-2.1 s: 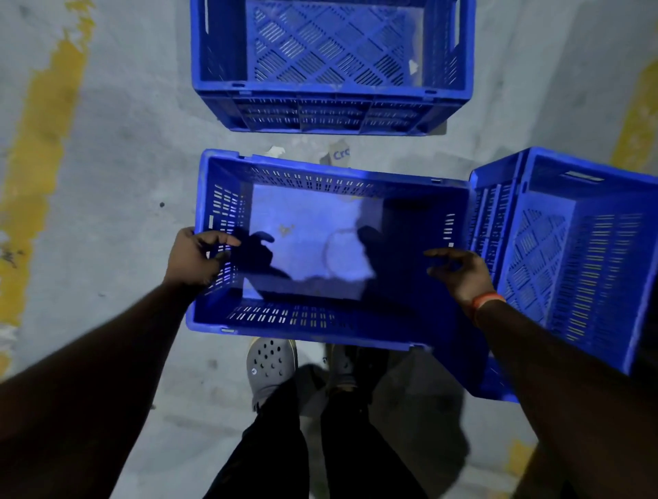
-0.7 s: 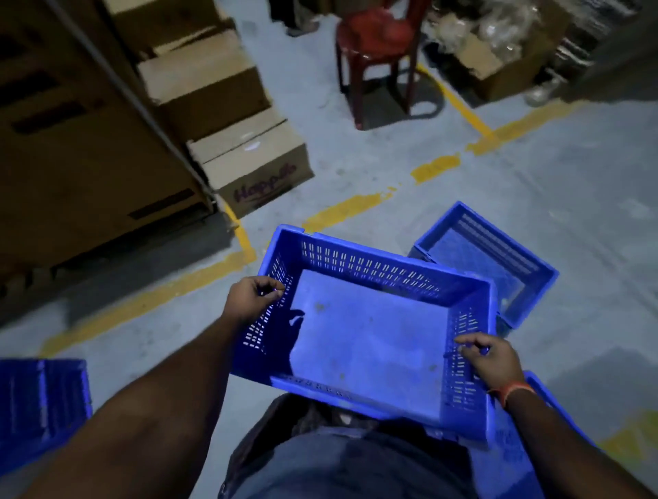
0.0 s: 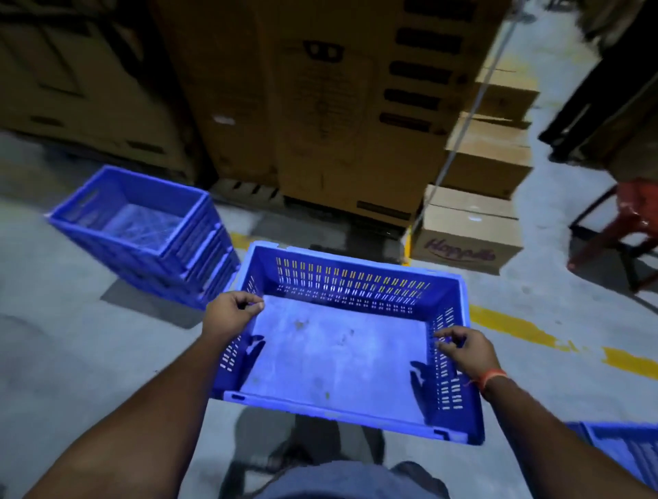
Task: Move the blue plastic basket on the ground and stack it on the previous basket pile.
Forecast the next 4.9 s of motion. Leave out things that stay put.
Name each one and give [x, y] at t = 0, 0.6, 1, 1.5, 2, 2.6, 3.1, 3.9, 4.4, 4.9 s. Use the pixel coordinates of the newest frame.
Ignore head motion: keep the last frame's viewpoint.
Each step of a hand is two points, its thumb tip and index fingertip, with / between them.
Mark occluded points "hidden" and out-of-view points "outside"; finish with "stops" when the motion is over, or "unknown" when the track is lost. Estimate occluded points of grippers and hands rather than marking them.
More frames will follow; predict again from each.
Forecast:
blue plastic basket with solid bottom: [347, 345] [173, 301] [81, 273] [41, 235] [98, 199] [117, 192] [123, 200] [130, 197] [129, 191] [139, 193]
left hand: [262, 308]/[259, 310] [37, 302]/[33, 304] outside outside outside [44, 148]/[50, 145] [50, 159]/[55, 154] [46, 164]/[54, 157] [48, 163]/[55, 158] [53, 163]/[59, 158]
right hand: [440, 349]/[439, 342] [232, 258]/[227, 252] [131, 216]/[124, 212] [85, 197]/[78, 191] [132, 180]/[125, 174] [142, 183]/[138, 174] [154, 184]/[151, 182] [147, 194]/[155, 188] [149, 186]/[151, 183] [157, 191]/[161, 188]

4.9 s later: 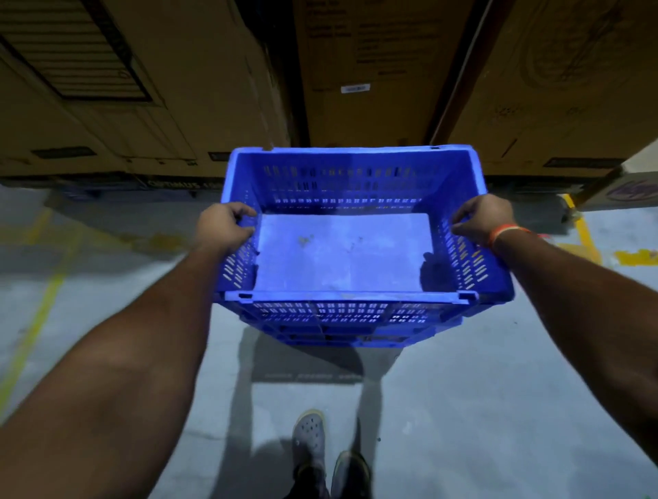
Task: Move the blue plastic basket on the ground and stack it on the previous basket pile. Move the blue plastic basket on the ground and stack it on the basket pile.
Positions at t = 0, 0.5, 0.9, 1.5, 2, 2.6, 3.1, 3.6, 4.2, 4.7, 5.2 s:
blue plastic basket with solid bottom: [355, 235] [369, 233] [365, 229] [357, 230] [356, 241] [356, 248] [351, 229] stops
left hand: [251, 229]/[251, 216] [252, 235]/[252, 222] [247, 227]/[249, 216] [248, 229]/[250, 218] [246, 227]/[250, 220] [245, 229]/[253, 220] [385, 218]/[388, 204] outside outside outside outside
right hand: [456, 231]/[456, 224] [456, 236]/[457, 225] [454, 236]/[454, 224] [453, 239]/[453, 232] [456, 237]/[454, 230] [455, 234]/[453, 227] [545, 263]/[541, 241] outside outside outside outside

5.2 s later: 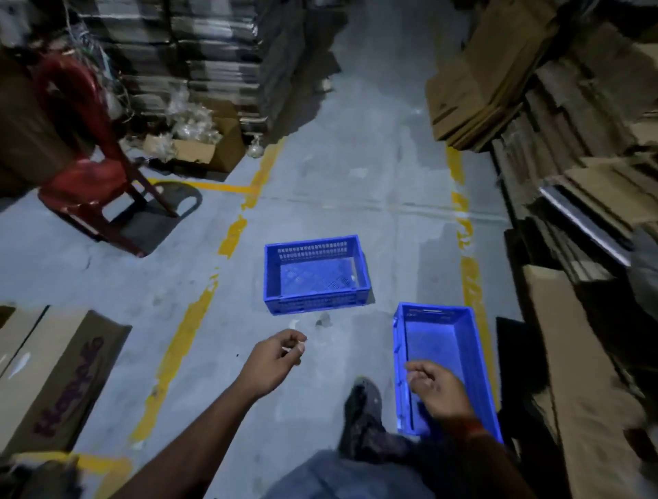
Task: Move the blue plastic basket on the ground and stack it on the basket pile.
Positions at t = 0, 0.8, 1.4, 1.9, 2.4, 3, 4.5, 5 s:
blue plastic basket with lattice bottom: [316, 274] [316, 274] [313, 276] [306, 250] [291, 206] [194, 367] hidden hidden
left hand: [302, 348]/[305, 345] [273, 244]/[273, 242] [276, 278]/[275, 273] [257, 249]/[259, 245] [222, 219]/[220, 213] outside unknown
right hand: [413, 384]/[405, 376] [344, 248]/[342, 248] [352, 267]/[352, 264] [350, 233]/[345, 232] [340, 172]/[334, 169] [204, 265]/[198, 267] unknown

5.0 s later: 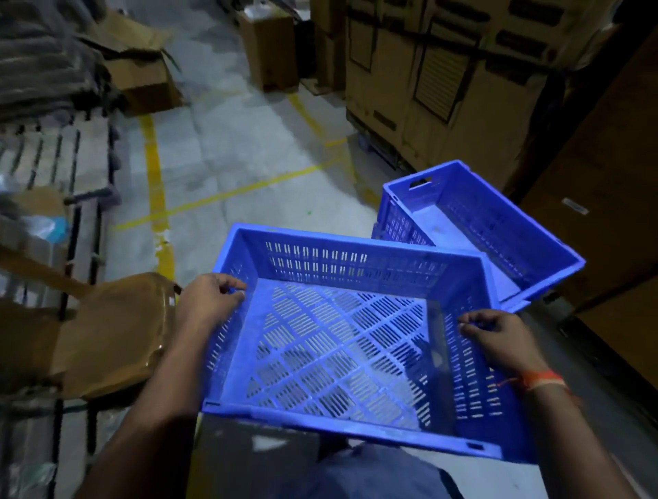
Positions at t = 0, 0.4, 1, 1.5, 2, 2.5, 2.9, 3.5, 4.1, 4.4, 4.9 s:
blue plastic basket with lattice bottom: [358, 340] [344, 256] [308, 242] [396, 191] [488, 164] [494, 182] stops
left hand: [242, 293]/[242, 290] [254, 204]/[255, 201] [280, 167]/[281, 164] [369, 117]/[369, 114] [447, 106]/[451, 101] [453, 137]/[460, 132] [449, 136]/[456, 131] [450, 134]/[456, 131] [443, 138]/[447, 134] [443, 130]/[447, 130] [438, 138]/[440, 135]
right hand: [461, 328]/[461, 327] [440, 257]/[440, 256] [392, 287]/[389, 285] [482, 245]/[481, 249] [591, 196]/[589, 200] [579, 223]/[582, 224] [564, 227]/[568, 229] [569, 235]/[574, 233] [572, 235]/[574, 231] [573, 236]/[577, 234] [570, 232]/[572, 232]

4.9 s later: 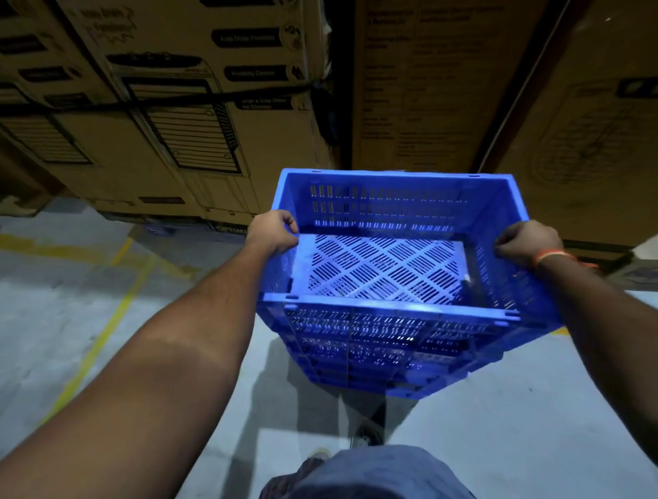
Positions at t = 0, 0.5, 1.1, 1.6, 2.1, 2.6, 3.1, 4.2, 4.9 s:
blue plastic basket with lattice bottom: [399, 255] [394, 260] [393, 256] [395, 258] [396, 258] [397, 256] [401, 256] [401, 261] [397, 269]
left hand: [292, 240]/[293, 236] [292, 239]/[295, 235] [297, 237]/[298, 233] [296, 240]/[296, 235] [298, 241]/[297, 236] [297, 241]/[296, 235] [298, 242]/[296, 236] [375, 235]/[372, 225] [569, 343]/[588, 339]
right hand: [497, 253]/[496, 250] [502, 264]/[499, 257] [502, 254]/[500, 252] [503, 255]/[500, 252] [503, 257]/[501, 254] [502, 254]/[500, 254] [502, 251]/[499, 249] [515, 256]/[524, 239] outside

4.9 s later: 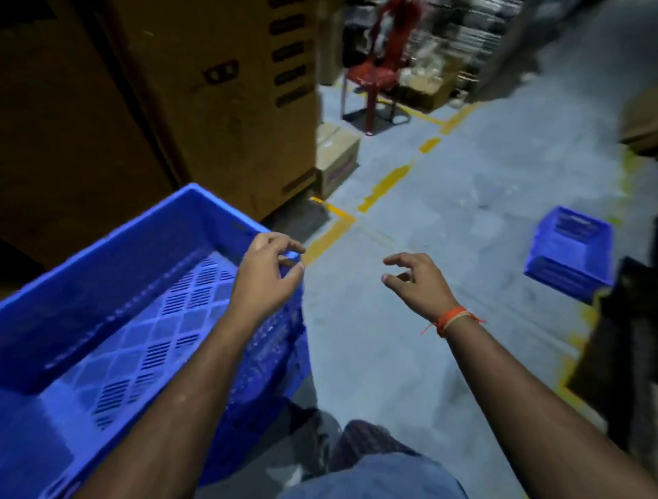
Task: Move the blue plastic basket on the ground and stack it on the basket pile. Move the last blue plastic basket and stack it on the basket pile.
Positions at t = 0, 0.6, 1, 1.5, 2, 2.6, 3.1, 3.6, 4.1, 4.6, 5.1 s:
shallow blue plastic basket with lattice bottom: [571, 253] [571, 253] [571, 253] [571, 253] [571, 253] [571, 253] [571, 253] [570, 251] [575, 222] [578, 190] [548, 205]
left hand: [299, 267]/[304, 255] [500, 248]/[507, 246] [533, 200]/[538, 199] [543, 127]/[548, 126] [574, 116]/[579, 117] [625, 143]/[630, 145] [597, 189]/[603, 189] [581, 219]/[588, 220] [598, 190]/[604, 191] [627, 160]/[632, 164] [637, 189]/[638, 189]
right hand: [384, 280]/[383, 266] [560, 310]/[558, 301] [588, 258]/[586, 250] [593, 180]/[596, 175] [614, 165]/[618, 164] [625, 177]/[632, 175] [587, 227]/[593, 233] [571, 264]/[580, 263] [580, 233]/[589, 231] [566, 188]/[577, 187] [508, 178]/[513, 180]

